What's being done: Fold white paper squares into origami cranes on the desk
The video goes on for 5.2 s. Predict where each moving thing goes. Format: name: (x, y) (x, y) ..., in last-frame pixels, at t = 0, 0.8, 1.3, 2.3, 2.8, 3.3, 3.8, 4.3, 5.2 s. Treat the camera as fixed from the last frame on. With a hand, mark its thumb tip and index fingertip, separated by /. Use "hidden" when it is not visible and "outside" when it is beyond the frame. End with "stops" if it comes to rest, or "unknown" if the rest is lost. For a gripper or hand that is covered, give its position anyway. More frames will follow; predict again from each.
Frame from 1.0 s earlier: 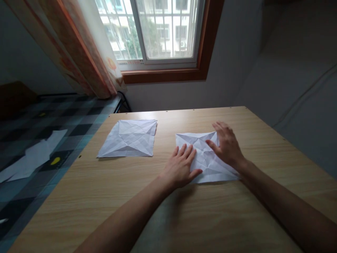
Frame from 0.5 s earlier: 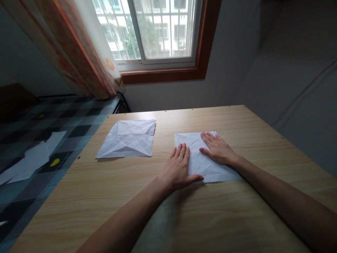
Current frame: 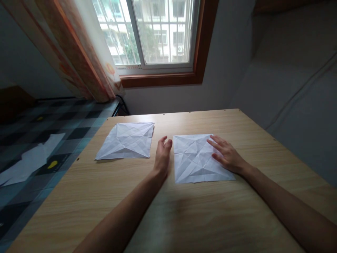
creased white paper square: (200, 158) (179, 149) (128, 140) (127, 138) (127, 138) (127, 138) (127, 138) (127, 136) (194, 171)
left hand: (170, 140)/(168, 137) (163, 138)/(162, 134) (119, 125)/(113, 119) (153, 166)/(145, 125) (179, 211)/(180, 168) (179, 210)/(179, 168) (152, 154)/(146, 142) (135, 143)/(133, 148) (172, 155)/(167, 141)
right hand: (210, 154)/(207, 141) (203, 169)/(198, 152) (203, 169)/(198, 152) (241, 161)/(233, 129) (209, 216)/(191, 169) (209, 216)/(191, 170) (208, 170)/(208, 175) (209, 170)/(208, 174) (206, 160)/(204, 149)

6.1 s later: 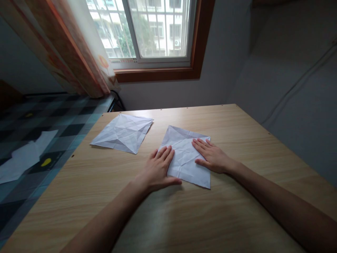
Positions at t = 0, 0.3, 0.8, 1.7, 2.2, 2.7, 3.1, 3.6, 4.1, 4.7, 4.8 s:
creased white paper square: (186, 155) (183, 153) (183, 151) (184, 147) (182, 148) (184, 149) (187, 149) (181, 150) (178, 149) (178, 146) (177, 146)
left hand: (182, 183)/(175, 152) (179, 175)/(173, 152) (165, 157)/(170, 154) (170, 154)/(170, 138) (181, 166)/(180, 150) (190, 159)/(178, 141) (187, 153)/(178, 136) (195, 173)/(189, 161) (182, 165)/(180, 167) (177, 156)/(181, 146) (177, 157)/(182, 147)
right hand: (195, 160)/(191, 144) (208, 184)/(196, 152) (205, 157)/(195, 154) (202, 150)/(211, 130) (183, 159)/(179, 142) (200, 163)/(195, 147) (201, 164)/(196, 146) (199, 168)/(196, 170) (200, 164)/(200, 167) (199, 155)/(197, 152) (198, 155)/(195, 151)

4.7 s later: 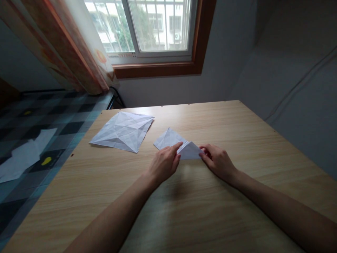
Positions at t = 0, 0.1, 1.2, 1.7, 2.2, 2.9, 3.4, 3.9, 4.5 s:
creased white paper square: (180, 145) (179, 145) (177, 145) (185, 142) (187, 157) (183, 151) (183, 153) (184, 154) (184, 145)
left hand: (179, 155)/(183, 145) (178, 156)/(184, 145) (190, 166)/(187, 150) (183, 145)/(180, 144) (177, 153)/(177, 136) (191, 172)/(180, 169) (181, 164)/(191, 153) (191, 172)/(189, 150) (178, 142)/(173, 154)
right hand: (202, 154)/(199, 151) (200, 153)/(197, 150) (204, 155)/(205, 159) (201, 163)/(196, 157) (201, 165)/(194, 164) (202, 158)/(197, 155) (199, 160)/(194, 158) (206, 159)/(203, 162) (191, 155)/(183, 146)

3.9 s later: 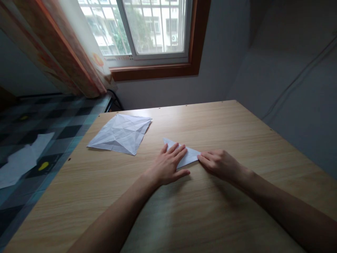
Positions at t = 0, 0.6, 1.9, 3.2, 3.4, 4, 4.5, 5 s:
creased white paper square: (183, 155) (181, 146) (184, 145) (190, 155) (189, 156) (184, 159) (181, 159) (184, 157)
left hand: (189, 173)/(188, 151) (175, 143)/(171, 156) (196, 168)/(178, 134) (198, 177)/(186, 138) (192, 167)/(184, 137) (179, 167)/(184, 155) (176, 161)/(178, 149) (175, 166)/(174, 148)
right hand: (204, 159)/(202, 162) (188, 156)/(181, 147) (183, 153)/(183, 141) (185, 150)/(187, 145) (183, 151)/(186, 143) (191, 155)/(186, 152) (174, 171)/(172, 143) (193, 170)/(188, 144)

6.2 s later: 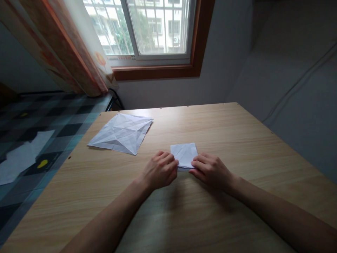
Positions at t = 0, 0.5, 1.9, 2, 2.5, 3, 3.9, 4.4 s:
left hand: (177, 167)/(177, 167) (176, 159)/(180, 152) (181, 168)/(179, 159) (182, 170)/(180, 158) (181, 170)/(181, 157) (182, 173)/(183, 159) (184, 173)/(185, 156) (184, 174)/(186, 156)
right hand: (191, 170)/(194, 169) (193, 165)/(194, 168) (193, 174)/(184, 175) (202, 161)/(191, 156) (201, 155)/(195, 149) (194, 157)/(190, 159) (193, 168)/(180, 165) (196, 160)/(186, 152)

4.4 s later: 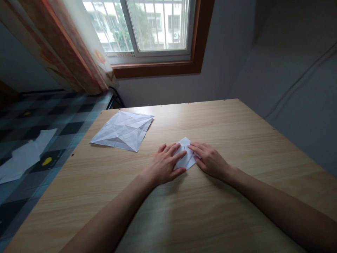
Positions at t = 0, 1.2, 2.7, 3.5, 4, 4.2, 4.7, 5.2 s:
creased white paper square: (185, 154) (184, 154) (184, 149) (185, 155) (184, 154) (183, 152) (179, 158) (179, 160)
left hand: (186, 170)/(187, 152) (185, 175)/(173, 162) (181, 162)/(190, 161) (179, 160)/(175, 161) (175, 153)/(181, 143) (174, 152)/(180, 137) (172, 149)/(174, 149) (177, 149)/(174, 155)
right hand: (197, 157)/(187, 148) (196, 156)/(195, 157) (182, 167)/(177, 157) (192, 172)/(198, 170) (194, 167)/(185, 166) (191, 171)/(185, 171) (188, 179)/(182, 176) (188, 183)/(180, 177)

